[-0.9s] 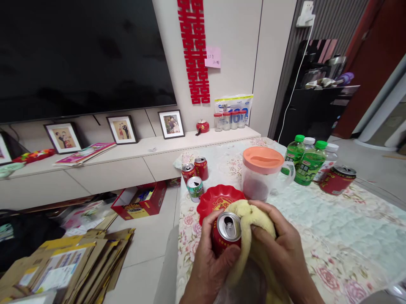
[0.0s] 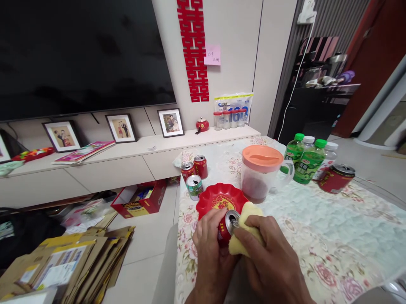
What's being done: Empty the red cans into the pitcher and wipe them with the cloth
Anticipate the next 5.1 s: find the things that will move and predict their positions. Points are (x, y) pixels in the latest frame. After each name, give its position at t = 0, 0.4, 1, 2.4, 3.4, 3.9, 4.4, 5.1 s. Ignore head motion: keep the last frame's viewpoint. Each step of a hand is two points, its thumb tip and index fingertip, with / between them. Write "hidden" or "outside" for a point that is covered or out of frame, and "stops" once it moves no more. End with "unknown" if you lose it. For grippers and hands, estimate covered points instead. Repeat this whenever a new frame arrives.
red drink can: (228, 228) (226, 231) (232, 236) (227, 233) (222, 224) (220, 219) (224, 222) (216, 218)
yellow cloth: (246, 230) (260, 222) (249, 235) (252, 258) (248, 254) (250, 259) (249, 254) (252, 263)
left hand: (240, 237)/(225, 211) (241, 240)/(222, 210) (235, 248)/(224, 213) (225, 225)/(219, 203) unknown
right hand: (249, 240)/(234, 236) (264, 225)/(252, 218) (247, 212)/(233, 202) (244, 216)/(240, 211) (241, 218)/(235, 215) (240, 221)/(237, 218) (243, 220)/(238, 215) (240, 227)/(236, 226)

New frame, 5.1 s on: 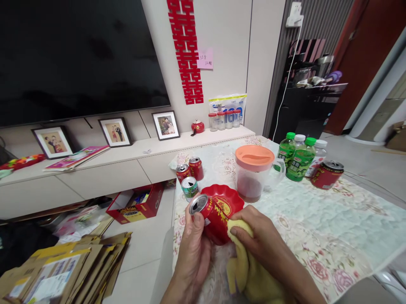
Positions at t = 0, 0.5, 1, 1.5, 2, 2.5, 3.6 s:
red drink can: (210, 219) (221, 222) (209, 219) (222, 224) (212, 217) (221, 224) (237, 211)
yellow cloth: (246, 262) (245, 254) (247, 263) (245, 251) (249, 266) (243, 251) (264, 255)
left hand: (198, 207)/(199, 193) (237, 234)/(212, 198) (218, 221)/(203, 197) (240, 238)/(215, 201) (220, 222)/(203, 198) (243, 239)/(217, 206) (251, 224)/(226, 191)
right hand: (235, 226)/(230, 226) (238, 221)/(235, 215) (233, 226)/(229, 226) (238, 221)/(236, 217) (236, 230)/(232, 228) (236, 224)/(234, 223) (259, 210)/(256, 214)

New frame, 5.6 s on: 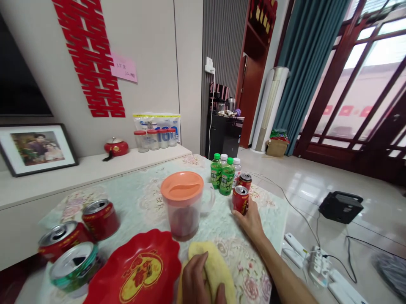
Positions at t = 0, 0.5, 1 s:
red drink can: (240, 200) (239, 194) (237, 189)
right hand: (234, 209)/(242, 196) (236, 200)/(241, 196) (236, 196)/(241, 193)

